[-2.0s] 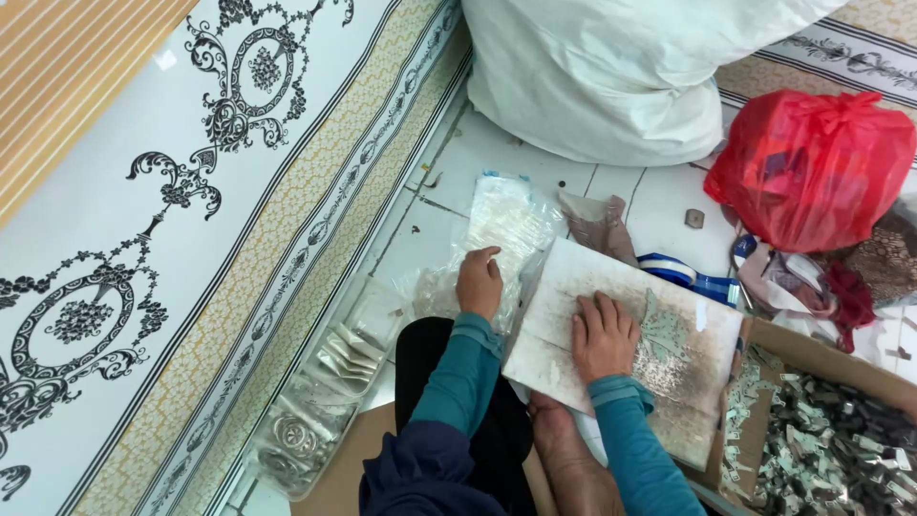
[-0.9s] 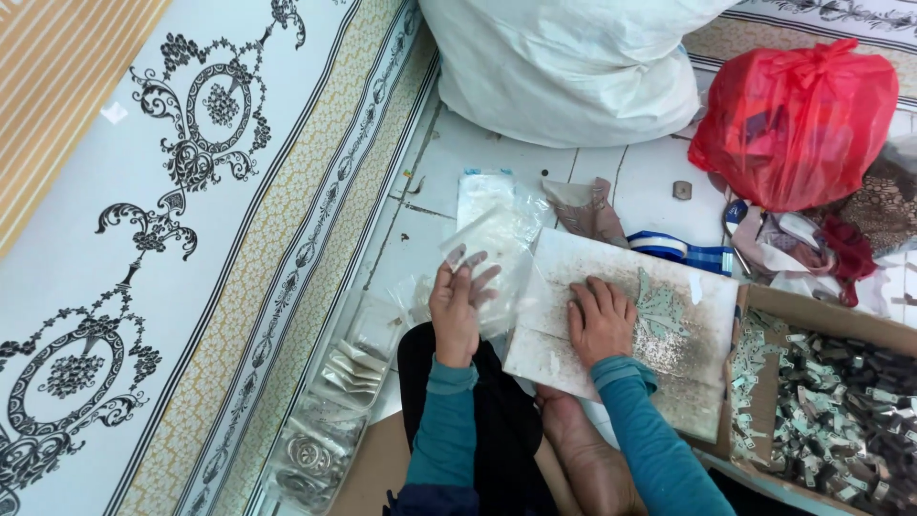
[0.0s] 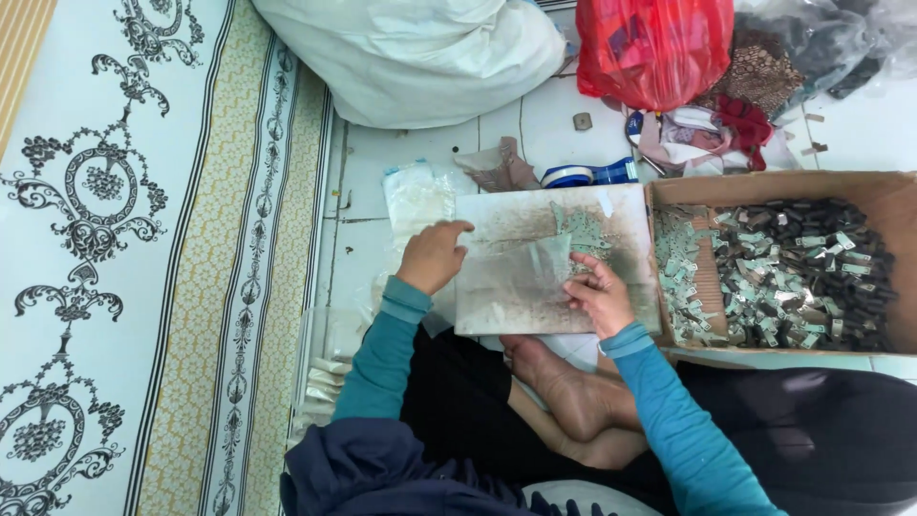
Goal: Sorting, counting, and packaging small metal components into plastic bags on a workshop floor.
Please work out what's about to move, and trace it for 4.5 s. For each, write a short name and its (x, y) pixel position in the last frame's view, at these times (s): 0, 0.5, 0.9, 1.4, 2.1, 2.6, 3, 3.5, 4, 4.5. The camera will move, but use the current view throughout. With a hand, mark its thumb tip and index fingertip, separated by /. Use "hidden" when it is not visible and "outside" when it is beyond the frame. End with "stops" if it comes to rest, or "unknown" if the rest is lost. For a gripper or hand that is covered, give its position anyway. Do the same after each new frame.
clear plastic bag: (516, 280) (504, 292) (517, 282) (540, 260) (542, 238) (540, 244) (542, 249) (537, 231) (539, 258) (534, 230)
left hand: (465, 249)/(471, 228) (569, 282)/(558, 249) (528, 265)/(532, 248) (537, 246)/(529, 218) (517, 212)/(513, 174) (522, 228)/(526, 200) (531, 227)/(532, 203) (512, 220)/(512, 185) (525, 242)/(526, 216) (510, 228)/(507, 191)
right hand: (566, 287)/(576, 254) (563, 289)/(573, 263) (595, 255)/(592, 241) (608, 240)/(615, 229) (618, 169)/(616, 157) (579, 232)/(574, 226) (599, 223)/(602, 218) (600, 189)/(600, 179) (558, 220)/(560, 211) (575, 212)/(574, 186)

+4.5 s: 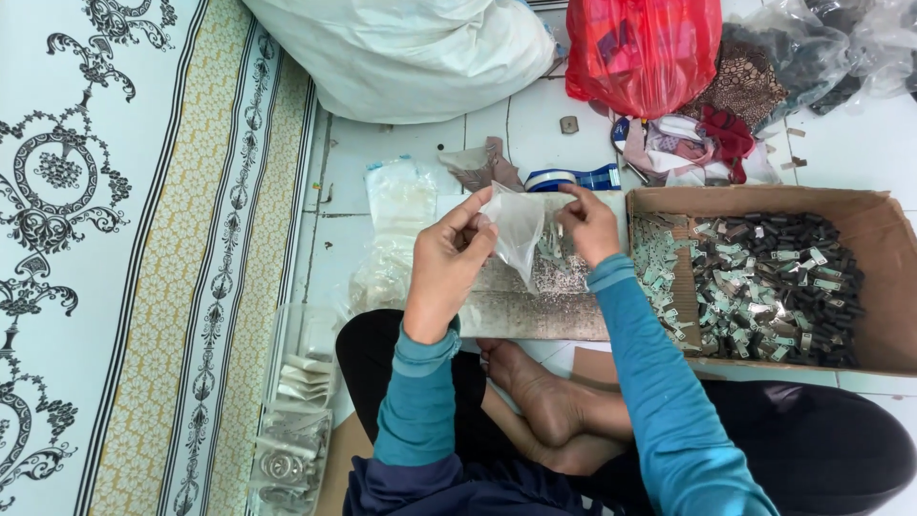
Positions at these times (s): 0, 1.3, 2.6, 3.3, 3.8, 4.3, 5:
clear plastic bag: (513, 234) (532, 260) (530, 259) (526, 249) (521, 261) (554, 262) (546, 251)
left hand: (489, 231)/(487, 193) (516, 243)/(513, 215) (516, 244)/(512, 217) (504, 237)/(502, 205) (505, 240)/(503, 210) (542, 245)/(540, 219) (522, 244)/(519, 210)
right hand: (558, 215)/(559, 189) (580, 238)/(586, 230) (552, 255)/(561, 251) (583, 211)/(591, 204) (569, 261)/(575, 257) (608, 209)/(604, 203) (589, 250)/(595, 244)

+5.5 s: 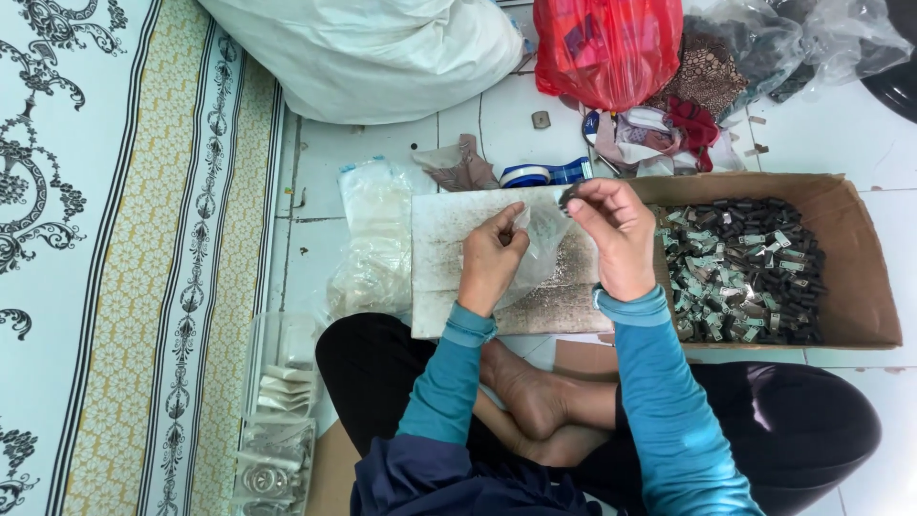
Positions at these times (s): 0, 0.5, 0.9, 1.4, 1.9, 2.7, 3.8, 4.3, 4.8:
clear plastic bag: (539, 247) (487, 247) (521, 255) (509, 255) (497, 249) (491, 247) (501, 247) (512, 246) (542, 236)
left hand: (520, 234)/(518, 206) (458, 247)/(452, 203) (502, 242)/(498, 214) (492, 237)/(489, 206) (474, 239)/(467, 205) (460, 242)/(455, 205) (475, 242)/(468, 206) (491, 241)/(483, 209) (520, 234)/(516, 199)
right hand: (566, 201)/(577, 184) (553, 227)/(559, 216) (557, 239)/(560, 227) (560, 193)/(565, 183) (543, 243)/(546, 233) (552, 198)/(551, 188) (541, 246)/(543, 242) (528, 243)/(546, 230) (589, 197)/(587, 168)

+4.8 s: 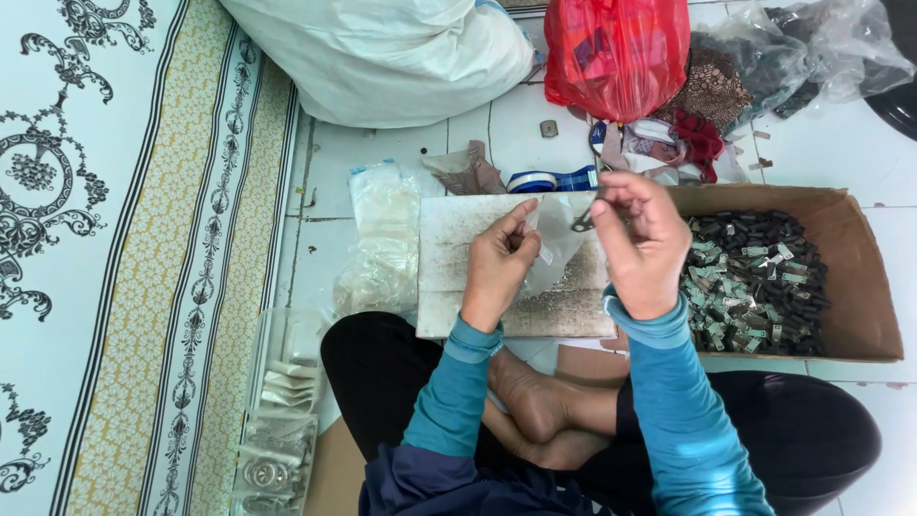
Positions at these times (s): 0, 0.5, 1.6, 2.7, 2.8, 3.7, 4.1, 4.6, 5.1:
clear plastic bag: (553, 241) (556, 240) (511, 199) (524, 266) (525, 267) (523, 265) (523, 255) stops
bunch of small flat metal pieces: hidden (557, 251) (510, 230) (523, 233) stops
left hand: (532, 238)/(529, 204) (530, 230)/(525, 196) (451, 262)/(454, 242) (533, 268)/(536, 245) (534, 267)/(538, 244) (529, 289)/(533, 273) (510, 290)/(506, 276) (497, 262)/(493, 260) (538, 295)/(530, 266)
right hand: (602, 202)/(602, 174) (529, 272)/(604, 215) (517, 186)/(514, 177) (537, 335)/(536, 329) (536, 335)/(536, 329) (535, 326)/(530, 320) (546, 273)/(541, 269) (539, 252)/(549, 241) (535, 248)/(548, 246)

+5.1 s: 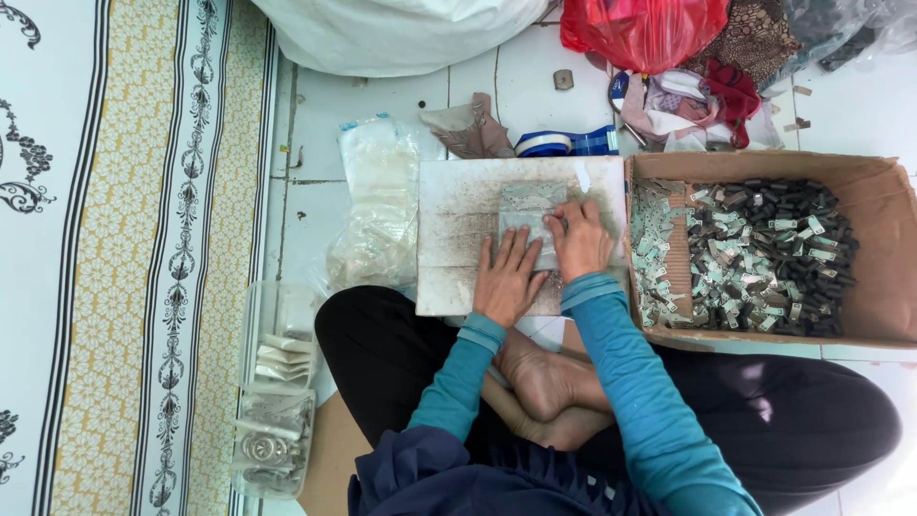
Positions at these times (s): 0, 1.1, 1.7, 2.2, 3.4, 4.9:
clear plastic bag: (532, 222) (534, 212) (537, 213) (535, 208) (535, 198) (537, 194)
left hand: (548, 271)/(540, 239) (513, 226)/(513, 226) (517, 213)/(518, 208) (530, 242)/(529, 225) (515, 219)/(520, 210) (511, 217)/(523, 209)
right hand: (546, 218)/(559, 217) (559, 225)/(560, 223) (555, 216)/(562, 210) (549, 234)/(551, 218) (567, 212)/(567, 208) (569, 208)/(567, 205)

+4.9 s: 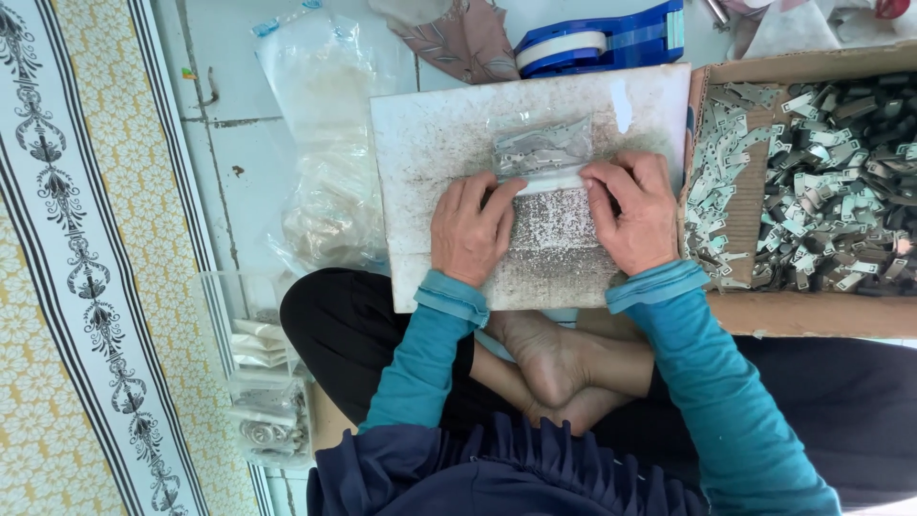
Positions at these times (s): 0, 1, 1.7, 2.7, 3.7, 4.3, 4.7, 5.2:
bunch of small flat metal pieces: (543, 146) (542, 145) (538, 153) (532, 154) (536, 153) (535, 151) (538, 152) (529, 162)
strip of clear tape: hidden hidden hidden hidden (674, 13) outside (686, 16) (547, 161)
left hand: (505, 193)/(521, 182) (500, 193)/(529, 183) (559, 224)/(556, 177) (560, 224)/(559, 179) (560, 223)/(561, 176) (560, 222)/(560, 176) (564, 219)/(564, 173) (570, 224)/(565, 179)
right hand: (590, 175)/(588, 171) (580, 162)/(595, 158) (576, 163)/(588, 157) (644, 40)/(646, 31) (695, 12)/outside outside (692, 34)/outside (564, 181)/(542, 149)

